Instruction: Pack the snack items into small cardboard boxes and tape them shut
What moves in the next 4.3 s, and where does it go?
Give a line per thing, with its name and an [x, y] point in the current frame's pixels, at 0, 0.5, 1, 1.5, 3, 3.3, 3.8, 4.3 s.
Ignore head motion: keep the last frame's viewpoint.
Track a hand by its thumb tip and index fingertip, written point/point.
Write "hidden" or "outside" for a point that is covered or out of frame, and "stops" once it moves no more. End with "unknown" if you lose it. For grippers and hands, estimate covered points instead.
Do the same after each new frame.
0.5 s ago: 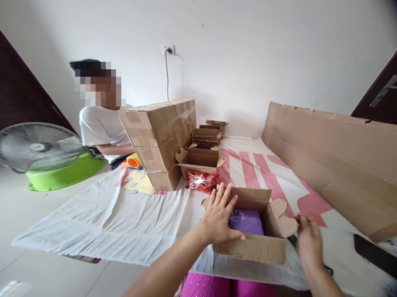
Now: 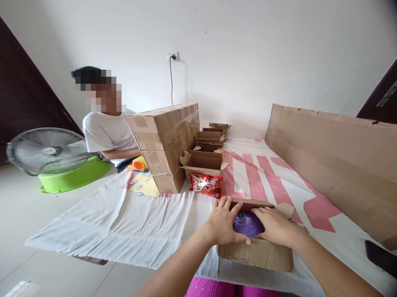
small open cardboard box: [254, 239] [255, 238] [256, 243] [262, 253] [203, 208] [199, 198] stops
purple tissue pack: [248, 224] [247, 227] [247, 229] [333, 227] [269, 251] [269, 249] [268, 245] [287, 229]
left hand: [253, 244]/[242, 202] [253, 249]/[241, 210] [254, 253]/[241, 205] [249, 285]/[243, 220] [191, 227]/[196, 231] [190, 213]/[199, 210] [230, 250]/[234, 234] [270, 244]/[265, 210]
right hand: [254, 234]/[250, 215] [257, 228]/[253, 221] [258, 221]/[255, 226] [354, 232]/[353, 230] [280, 249]/[281, 234] stops

